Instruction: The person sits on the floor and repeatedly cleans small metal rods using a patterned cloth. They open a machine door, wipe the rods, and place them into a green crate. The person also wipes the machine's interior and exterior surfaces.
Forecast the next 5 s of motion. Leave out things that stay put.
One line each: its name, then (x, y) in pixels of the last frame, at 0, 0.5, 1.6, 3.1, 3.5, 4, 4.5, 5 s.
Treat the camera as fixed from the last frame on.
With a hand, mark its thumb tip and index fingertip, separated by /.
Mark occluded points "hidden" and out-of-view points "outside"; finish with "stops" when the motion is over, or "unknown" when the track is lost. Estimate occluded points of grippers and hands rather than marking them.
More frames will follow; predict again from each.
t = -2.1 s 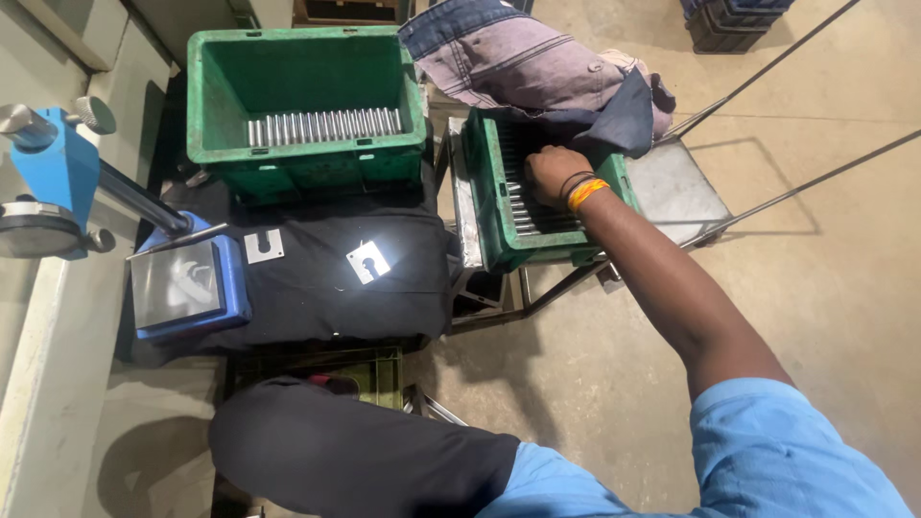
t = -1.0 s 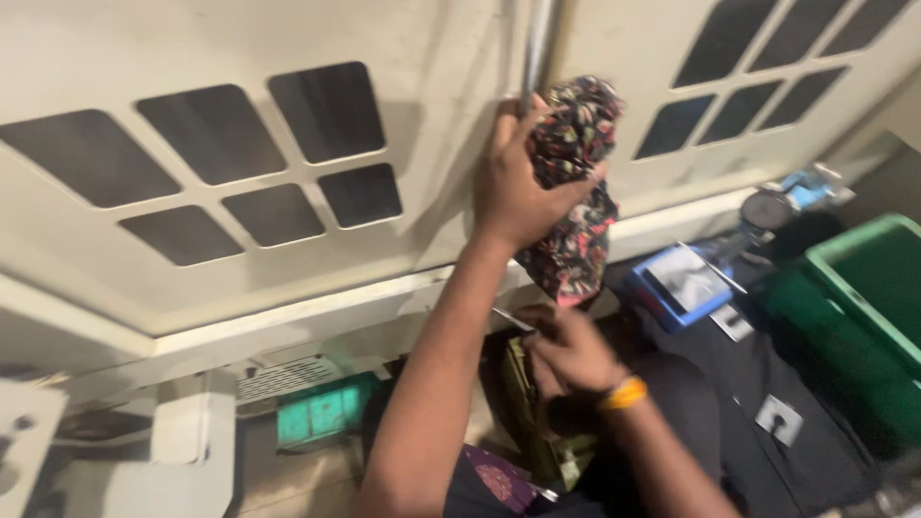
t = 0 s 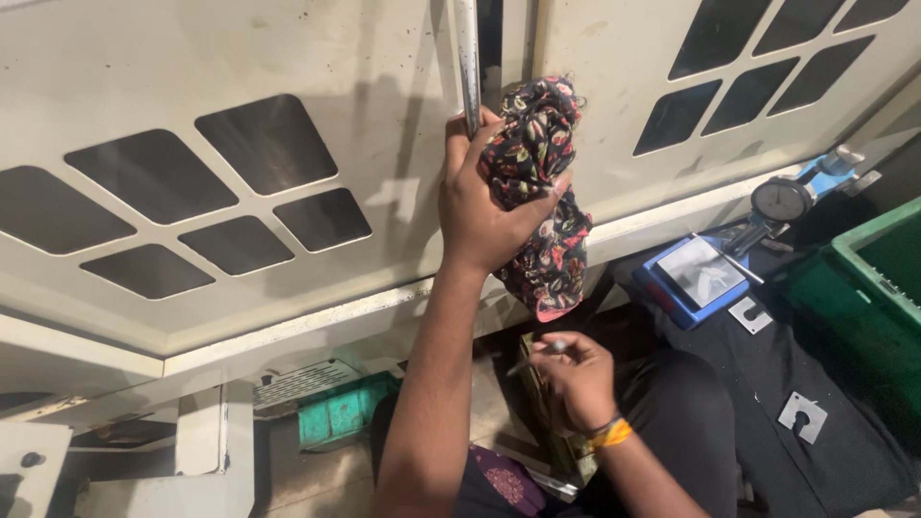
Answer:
floral patterned cloth: (540, 194) (494, 229) (177, 298) (179, 289) (173, 293) (186, 297) (133, 272) (149, 282)
sliding machine door with windows: (230, 158) (204, 158) outside outside outside outside outside outside
dull metal rod: (535, 357) (608, 330) (494, 352) (95, 88) (120, 89) (130, 102) (121, 80) hidden
shiny metal rod: hidden hidden hidden (280, 125) (288, 118) (257, 121) (216, 222) (150, 385)
left hand: (566, 182)/(512, 124) (512, 214)/(477, 154) (143, 295)/(81, 270) (144, 277)/(116, 299) (153, 284)/(134, 298) (148, 291)/(122, 309) (140, 263)/(85, 261) (136, 268)/(75, 255)
right hand: (543, 354)/(545, 339) (633, 322)/(623, 316) (543, 323)/(532, 321) (309, 82)/(275, 102) (305, 81)/(286, 99) (261, 91)/(243, 103) (375, 111)/(366, 115) (275, 390)/(269, 394)

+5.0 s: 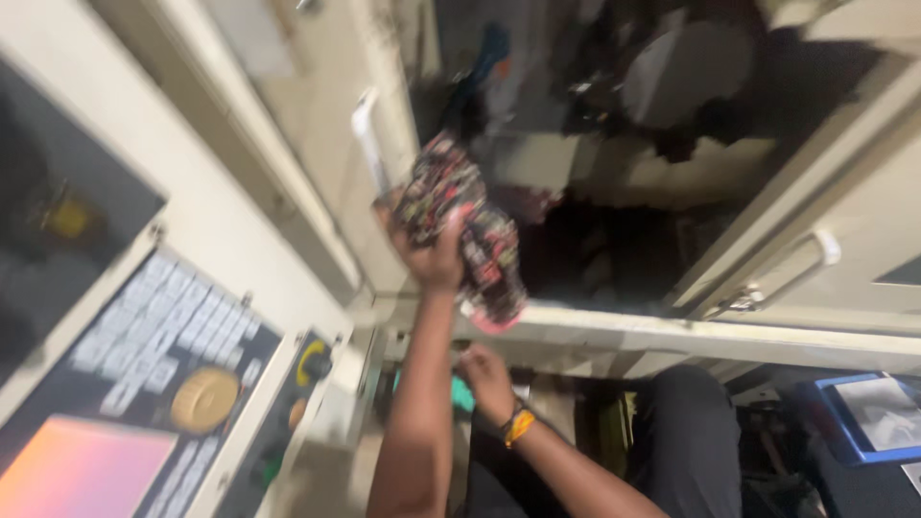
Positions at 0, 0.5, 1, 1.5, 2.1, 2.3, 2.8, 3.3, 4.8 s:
floral patterned cloth: (460, 230) (560, 198) (681, 258) (768, 289) (862, 334) (879, 337) (901, 337) (884, 332) (908, 329)
sliding machine door with windows: (309, 129) (453, 156) (495, 182) (530, 182) (592, 192) (608, 186) (622, 182) (644, 209) (673, 238)
shiny metal rod: (409, 301) (303, 473) (418, 443) (709, 405) outside outside outside outside outside
left hand: (458, 217)/(428, 193) (589, 225)/(535, 175) (694, 304)/(670, 224) (783, 321)/(756, 264) (886, 357)/(849, 300) (906, 357)/(874, 306) (919, 354)/(898, 308) (897, 325)/(884, 279) outside/(902, 296)
right hand: (465, 346)/(454, 347) (298, 468)/(281, 435) (411, 435)/(399, 407) (706, 409)/(710, 404) outside outside outside outside outside

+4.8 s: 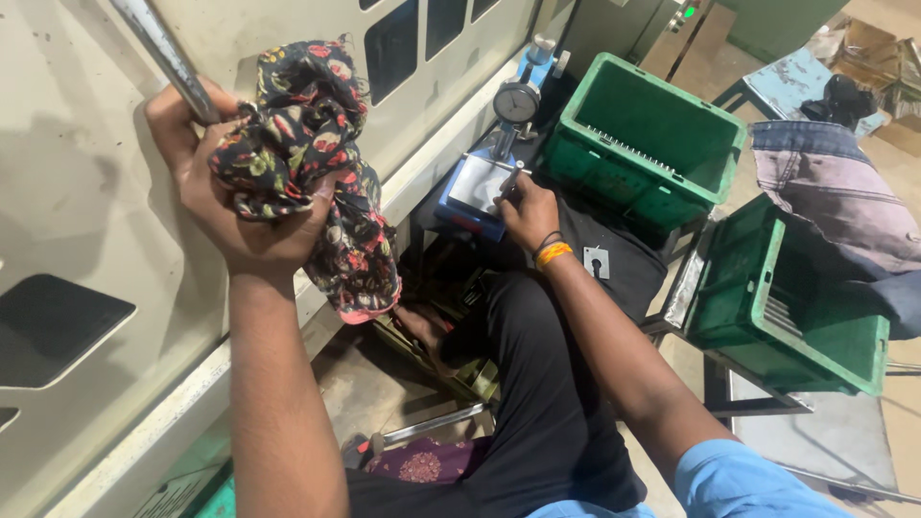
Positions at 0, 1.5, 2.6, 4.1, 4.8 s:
floral patterned cloth: (314, 173) (307, 168) (599, 351) (569, 342) (567, 339)
sliding machine door with windows: (94, 252) (69, 253) (171, 268) stops
shiny metal rod: (511, 180) (494, 161) (596, 246) (581, 251) (573, 256)
left hand: (338, 168)/(283, 143) (331, 172)/(264, 149) (612, 340)/(595, 330) (557, 252)/(576, 260) (561, 249)/(581, 266)
right hand: (500, 200)/(507, 190) (484, 174)/(497, 165) (576, 266)/(608, 265) (606, 267)/(604, 261) (596, 266)/(593, 267)

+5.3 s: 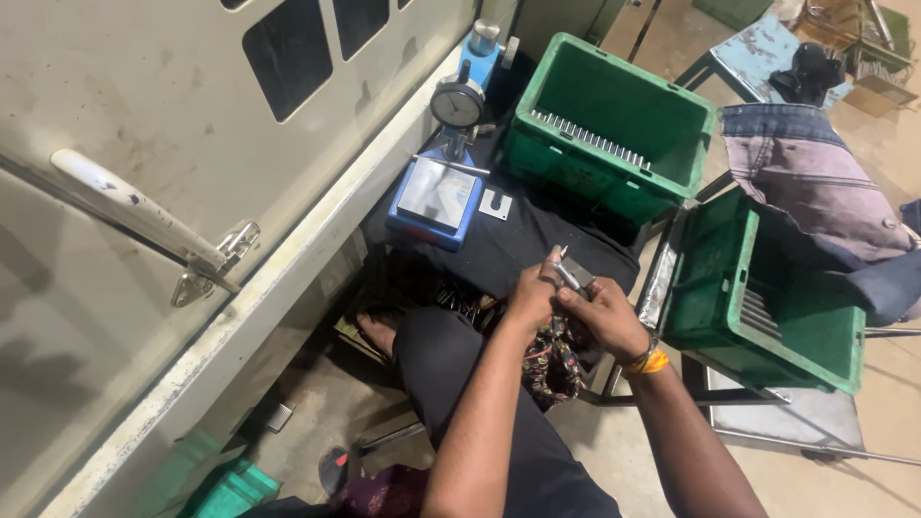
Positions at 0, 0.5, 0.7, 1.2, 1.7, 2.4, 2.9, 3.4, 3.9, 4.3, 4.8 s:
floral patterned cloth: (554, 357) (552, 350) (552, 349) (539, 344) (536, 346) (547, 330) (554, 343) (557, 343) (552, 332) (545, 329) (537, 328)
shiny metal rod: (568, 278) (601, 239) (570, 222) (512, 195) (497, 204) (598, 236) (558, 257) (555, 258) (614, 253) (613, 258) (647, 220)
metal gauge plate with keyhole slot: (576, 273) (545, 266) (544, 263) (552, 272) (549, 271) hidden hidden hidden (548, 263) stops
metal gauge plate with U slot: (495, 204) (495, 204) (495, 204) (499, 207) (489, 217) (548, 256) (552, 262) (556, 264) (520, 249) stops
left hand: (549, 251)/(564, 277) (547, 277)/(543, 288) (547, 285)/(542, 287) (540, 275)/(534, 283) (534, 277)/(529, 283) (531, 237)/(543, 252) (541, 251)/(560, 265) (547, 254)/(567, 262) (520, 242)/(532, 263) (525, 249)/(531, 270) (522, 253)/(514, 270)
right hand: (564, 292)/(559, 297) (574, 250)/(581, 258) (551, 238)/(557, 240) (505, 226)/(519, 199) (493, 225)/(503, 213) (570, 256)/(568, 256) (580, 267)/(574, 266) (573, 267)/(569, 269) (582, 265)/(606, 280) (590, 265)/(600, 278) (633, 228)/(635, 240)

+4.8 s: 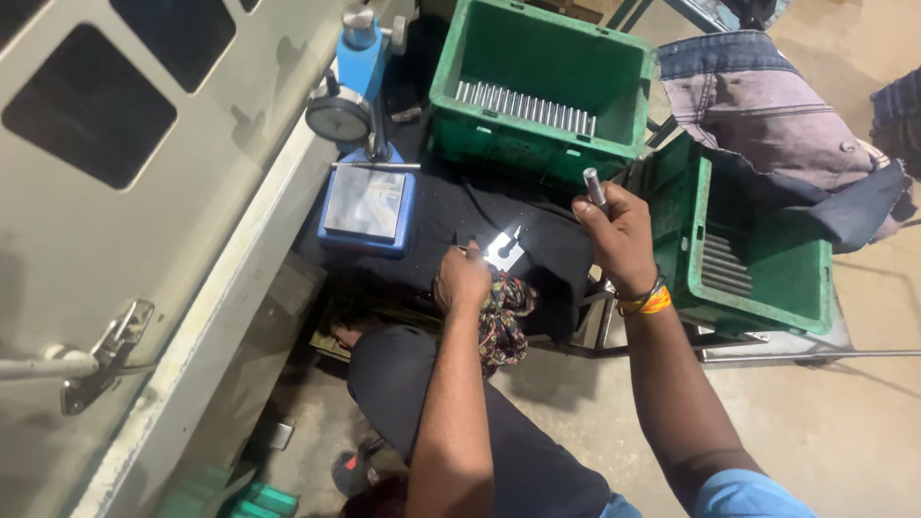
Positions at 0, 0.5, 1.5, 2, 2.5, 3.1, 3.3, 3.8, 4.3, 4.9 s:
floral patterned cloth: (504, 317) (505, 312) (512, 301) (505, 309) (463, 298) (321, 449) (283, 475) (239, 485) (251, 493) (337, 427)
shiny metal rod: (594, 190) (628, 62) (446, 111) (452, 87) hidden hidden hidden hidden hidden hidden
metal gauge plate with U slot: (465, 243) (472, 226) (461, 222) (463, 222) (452, 241) (434, 271) stops
left hand: (474, 242)/(470, 258) (498, 232)/(468, 239) (512, 223)/(497, 239) (487, 226)/(481, 249) (414, 285)/(442, 265) (326, 453)/(340, 416) (300, 465)/(313, 448) (257, 476)/(259, 457) (245, 486)/(255, 456) (328, 436)/(344, 408)
right hand: (580, 204)/(584, 216) (615, 84)/(612, 92) (454, 113)/(457, 96) (497, 23)/(500, 11) (489, 339)/(473, 274) (352, 498)/(283, 474) outside/(293, 501) outside outside outside/(237, 463)

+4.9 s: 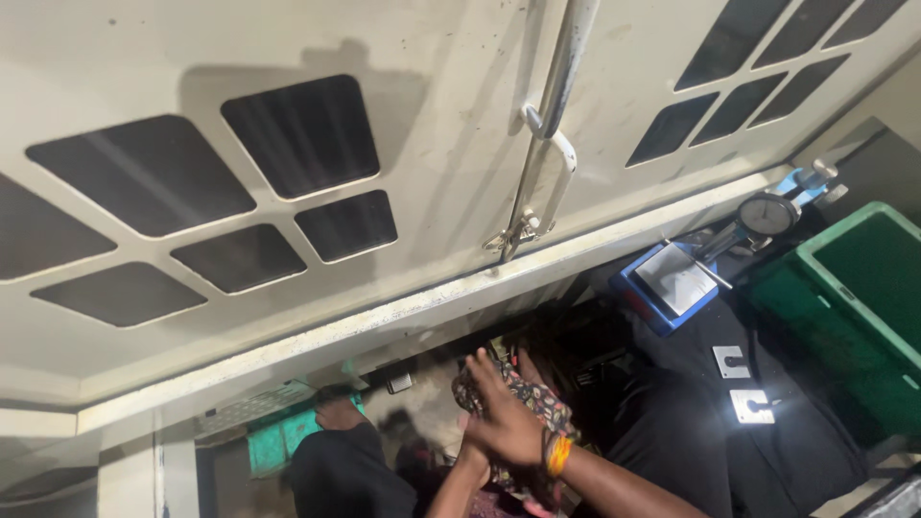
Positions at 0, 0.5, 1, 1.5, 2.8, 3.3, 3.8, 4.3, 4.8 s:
floral patterned cloth: (518, 403) (485, 392) (524, 419) (433, 389) (433, 387) (450, 396) (444, 397) (463, 389) (427, 383)
left hand: (484, 406)/(502, 400) (486, 394)/(498, 392) (485, 403)/(498, 390) (467, 405)/(465, 386) (402, 394)/(424, 361) (454, 393)/(465, 386) (444, 396)/(441, 383) (447, 393)/(466, 377) (431, 378)/(454, 364)
right hand: (461, 421)/(473, 358) (499, 347)/(491, 340) (466, 410)/(466, 355) (457, 405)/(441, 377) (456, 427)/(461, 370) (470, 477)/(461, 470) (461, 449)/(462, 438) (465, 438)/(449, 405) (450, 447)/(448, 394)

